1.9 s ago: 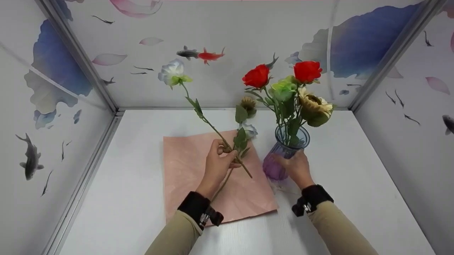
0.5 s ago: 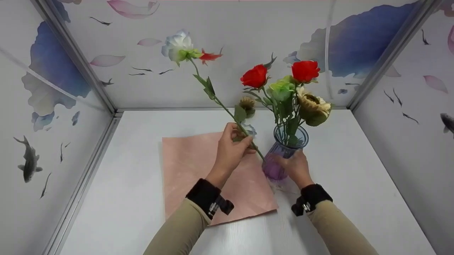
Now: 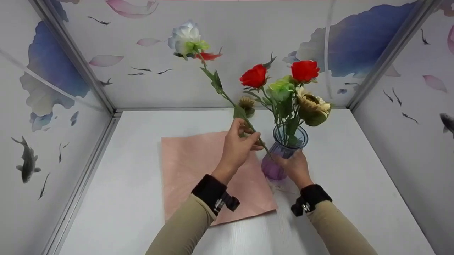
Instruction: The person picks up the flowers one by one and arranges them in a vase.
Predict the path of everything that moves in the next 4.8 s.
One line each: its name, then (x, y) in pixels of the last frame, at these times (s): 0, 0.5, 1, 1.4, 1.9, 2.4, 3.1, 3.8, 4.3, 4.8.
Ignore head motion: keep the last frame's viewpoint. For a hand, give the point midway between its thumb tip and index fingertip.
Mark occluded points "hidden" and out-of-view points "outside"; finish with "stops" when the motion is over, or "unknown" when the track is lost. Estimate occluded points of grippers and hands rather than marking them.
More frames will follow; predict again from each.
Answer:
pale blue rose with leafy stem: (216, 83) (223, 79) (222, 77) (221, 79) (232, 82) (235, 98) (243, 99) (242, 99) (260, 100) (260, 104)
left hand: (258, 131) (265, 127) (268, 121) (269, 118) (275, 123) (277, 129) (278, 125) (267, 117) (276, 128) (272, 130)

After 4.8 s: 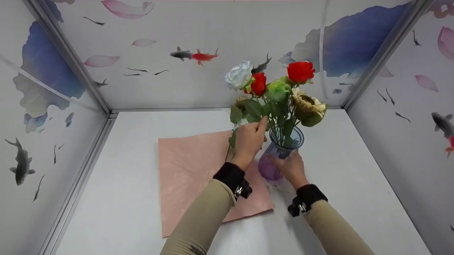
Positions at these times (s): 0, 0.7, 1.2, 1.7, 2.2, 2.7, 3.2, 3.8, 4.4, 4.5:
pale yellow sunflower: (235, 124) (235, 124) (235, 124) (235, 124) (235, 124) (235, 124) (236, 122) (231, 123) (219, 124) (220, 123)
left hand: (269, 130) (269, 127) (273, 136) (250, 142) (230, 152) (227, 164) (225, 165) (221, 166) (204, 173) (201, 175)

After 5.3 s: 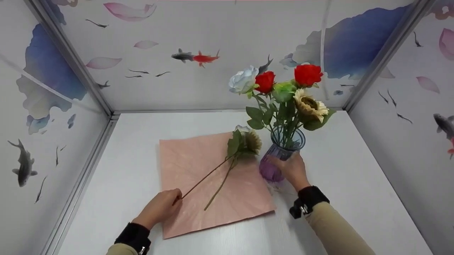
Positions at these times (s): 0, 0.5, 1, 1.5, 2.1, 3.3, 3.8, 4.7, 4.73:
pale yellow sunflower: (231, 155) (228, 164) (228, 164) (228, 165) (228, 164) (212, 143) (197, 135) (168, 115) (167, 115)
left hand: (186, 201) (175, 201) (185, 191) (206, 179) (219, 172) (197, 153) (200, 141) (208, 130) (208, 129)

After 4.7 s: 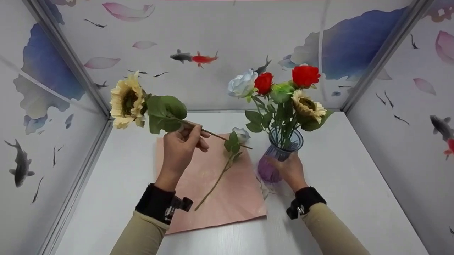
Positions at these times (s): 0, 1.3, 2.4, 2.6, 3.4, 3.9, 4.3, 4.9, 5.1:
pale yellow sunflower: (166, 115) (195, 102) (222, 106) (228, 109) (240, 110) (254, 114) (261, 111) stops
left hand: (206, 130) (233, 120) (251, 126) (255, 128) (264, 130) (272, 134) (274, 133) (272, 136) (273, 139)

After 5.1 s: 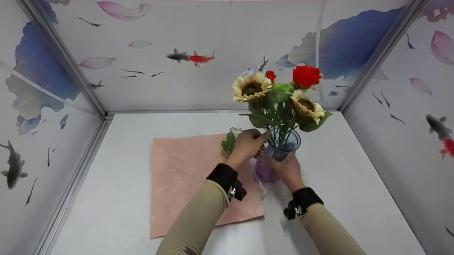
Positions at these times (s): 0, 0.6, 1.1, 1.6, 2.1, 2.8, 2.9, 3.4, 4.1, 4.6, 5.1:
pale yellow sunflower: (262, 111) (267, 123) stops
pale blue rose with leafy stem: (228, 147) (228, 147) (228, 147) (228, 147) (228, 155) (230, 154) (229, 154) (227, 147) (203, 123) (196, 125) (194, 133)
left hand: (271, 139) (260, 148) (237, 152) (228, 155) (227, 163) (222, 172) (221, 173) (219, 163) (209, 139) (215, 134) (229, 135)

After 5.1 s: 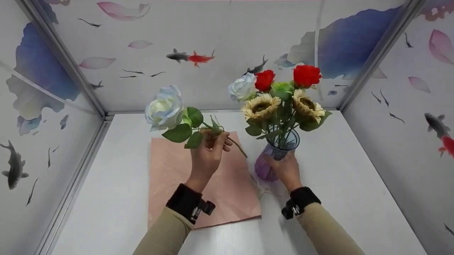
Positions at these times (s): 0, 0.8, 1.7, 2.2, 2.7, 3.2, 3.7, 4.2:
pale blue rose with leafy stem: (196, 127) (195, 126) (227, 123) (237, 122) (246, 125) (243, 118) (247, 116) (248, 114)
left hand: (229, 134) (230, 127) (259, 128) (265, 130) (269, 133) (267, 129) (270, 131) (270, 133)

